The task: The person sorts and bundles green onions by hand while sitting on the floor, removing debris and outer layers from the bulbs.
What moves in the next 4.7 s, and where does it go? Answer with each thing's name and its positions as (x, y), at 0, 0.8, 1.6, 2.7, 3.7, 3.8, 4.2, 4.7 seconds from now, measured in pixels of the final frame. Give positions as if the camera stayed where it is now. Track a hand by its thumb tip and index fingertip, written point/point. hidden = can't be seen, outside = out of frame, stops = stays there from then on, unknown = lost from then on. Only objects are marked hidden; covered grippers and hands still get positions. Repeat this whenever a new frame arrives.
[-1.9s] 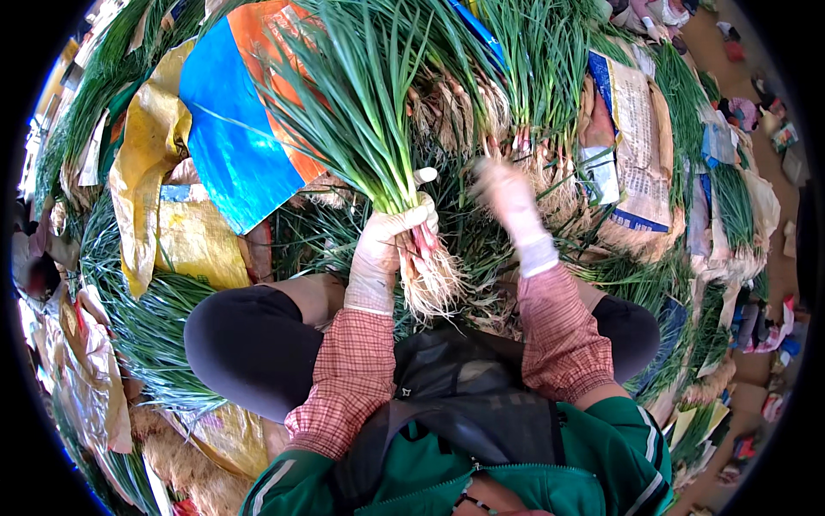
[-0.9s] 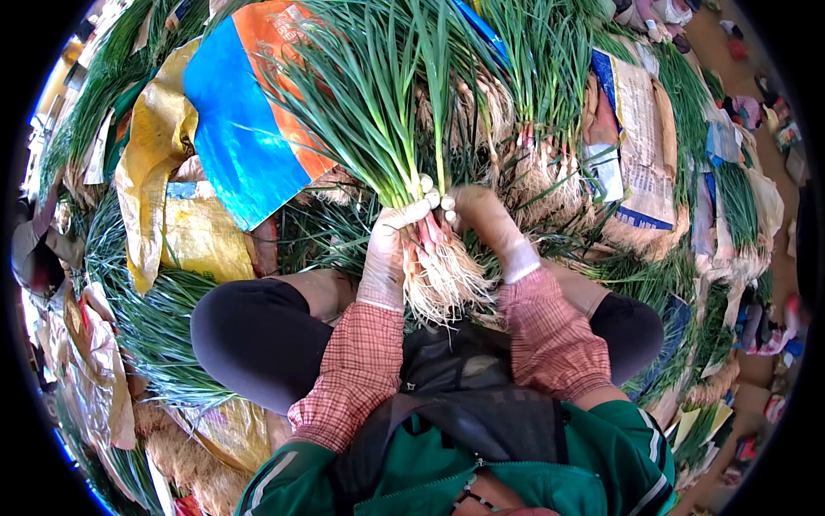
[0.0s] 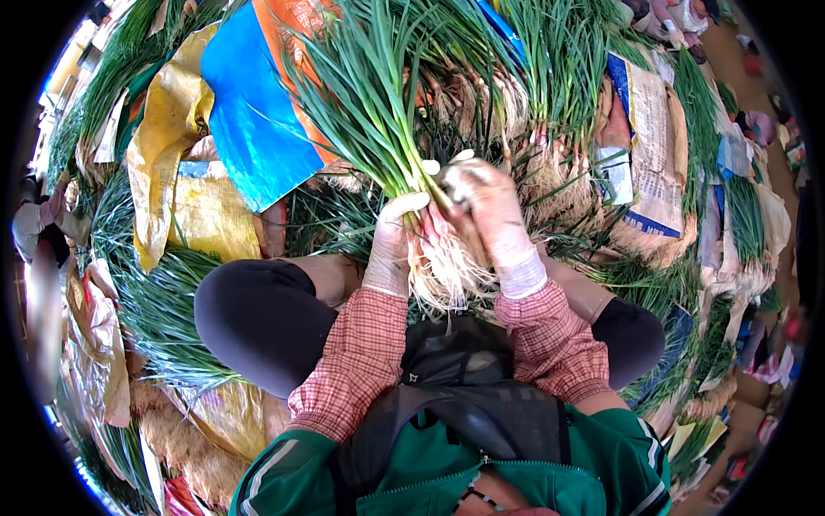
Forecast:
bunch of green onions: (391, 148) (389, 127) (412, 134) (459, 117) (452, 126) (470, 126) (475, 130) (467, 130)
single green onion: hidden hidden hidden hidden (545, 96) (553, 100) (511, 140) hidden
left hand: (421, 193)/(433, 168) (424, 180)/(432, 157) (456, 197)/(459, 187) (503, 186)/(503, 159) (484, 185)/(488, 161) (493, 185)/(507, 166) (500, 188)/(501, 171) (487, 182)/(503, 163)
right hand: (454, 174)/(448, 175) (519, 205)/(512, 190) (464, 160)/(461, 160) (575, 142)/(570, 132) (506, 159)/(502, 157) (542, 134)/(541, 140) (509, 203)/(503, 213) (533, 136)/(533, 133)

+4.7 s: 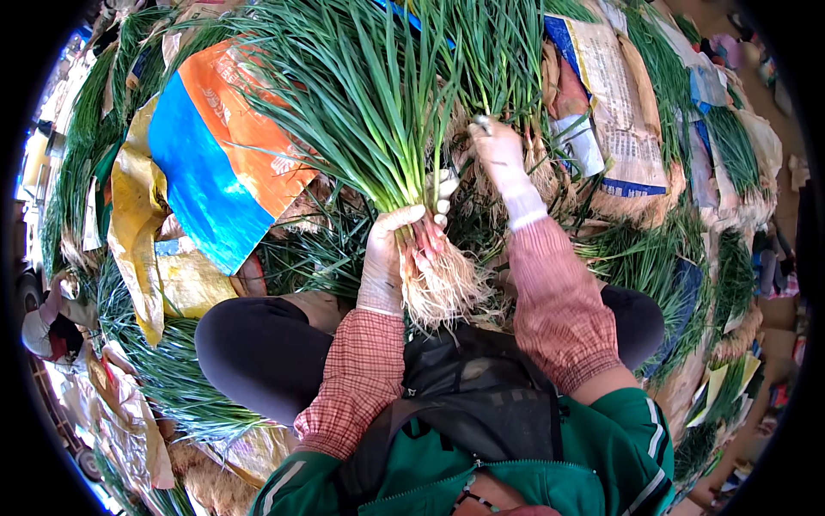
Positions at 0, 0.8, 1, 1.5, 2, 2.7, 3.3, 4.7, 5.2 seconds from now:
bunch of green onions: (387, 155) (382, 156) (386, 162) (389, 164) (409, 151) (385, 149) (377, 156) (347, 169) (373, 168)
single green onion: hidden hidden hidden hidden hidden (462, 125) (428, 150) hidden hidden
left hand: (416, 206)/(438, 174) (428, 214)/(425, 191) (433, 218)/(431, 196) (434, 221)/(437, 200) (455, 216)/(462, 188) (425, 202)/(430, 183) (410, 209)/(414, 189) (383, 223)/(396, 179) (409, 219)/(425, 187)
right hand: (471, 131)/(473, 126) (441, 169)/(428, 169) (445, 183)/(436, 186) (455, 180)/(452, 177) (702, 306)/(706, 300) (468, 183)/(471, 181) (448, 229)/(443, 231) (491, 188)/(494, 186) (500, 146)/(502, 149)

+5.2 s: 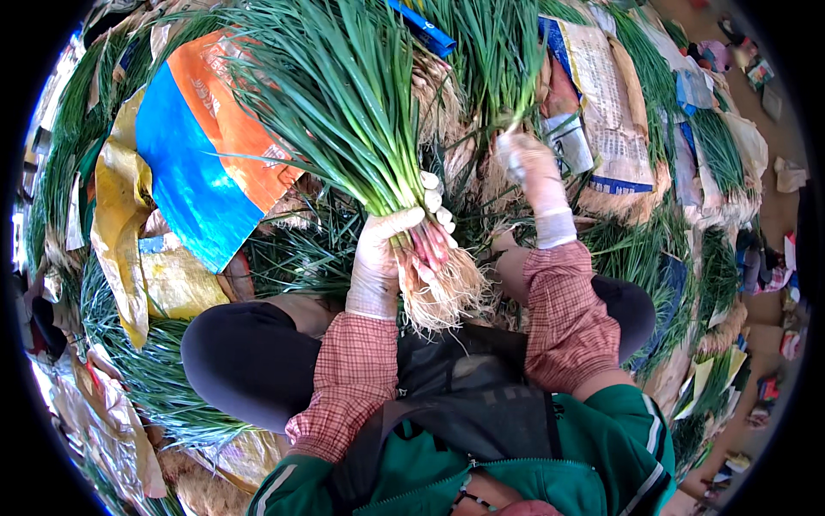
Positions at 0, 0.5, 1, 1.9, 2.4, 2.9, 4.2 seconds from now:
single green onion: (525, 93) (459, 157) (435, 156) hidden hidden hidden hidden
right hand: (499, 141)/(501, 145) (455, 232)/(453, 232) (456, 165)/(441, 161) (444, 185)/(443, 186) (515, 153)/(509, 151) (508, 173)/(515, 171) (478, 137)/(476, 140)

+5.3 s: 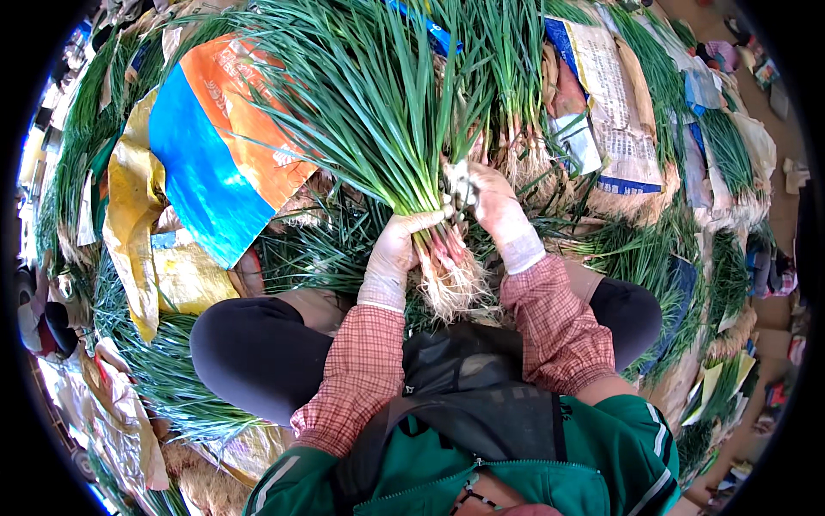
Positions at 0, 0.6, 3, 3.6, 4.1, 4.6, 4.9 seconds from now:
bunch of green onions: (400, 155) (368, 152) (382, 158) (356, 153) (384, 156) (392, 157) (381, 159)
single green onion: (458, 139) (442, 150) hidden hidden hidden hidden hidden
single green onion: hidden hidden hidden hidden (505, 122) (467, 142) (459, 153)
left hand: (436, 214)/(446, 198) (400, 213)/(418, 187) (409, 210)/(427, 192) (364, 230)/(406, 163) (414, 208)/(433, 178) (420, 212)/(441, 187) (400, 219)/(428, 185)
right hand: (465, 161)/(455, 163) (551, 215)/(547, 203) (487, 181)/(483, 181) (474, 136)/(479, 147) (516, 166)/(516, 166) (451, 182)/(433, 176) (477, 192)/(468, 190)

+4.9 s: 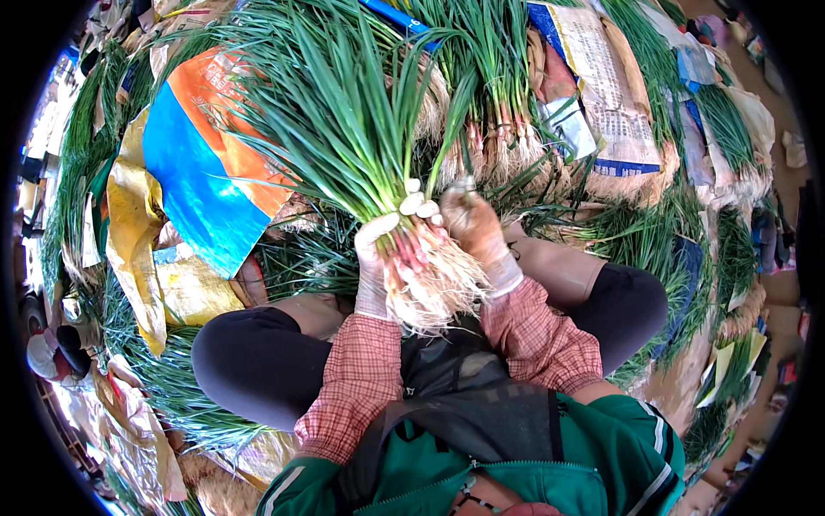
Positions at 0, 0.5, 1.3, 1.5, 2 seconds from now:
bunch of green onions: (365, 161) (368, 163) (384, 162) (378, 160) (355, 157)
single green onion: (442, 148) (419, 140) hidden hidden hidden
left hand: (387, 219)/(414, 183) (387, 211)/(416, 183) (414, 216)/(431, 196) (404, 211)/(415, 188) (379, 206)/(405, 173)
right hand: (469, 186)/(460, 184) (470, 168)/(465, 170) (455, 203)/(446, 201) (459, 192)/(469, 187) (477, 172)/(478, 173)

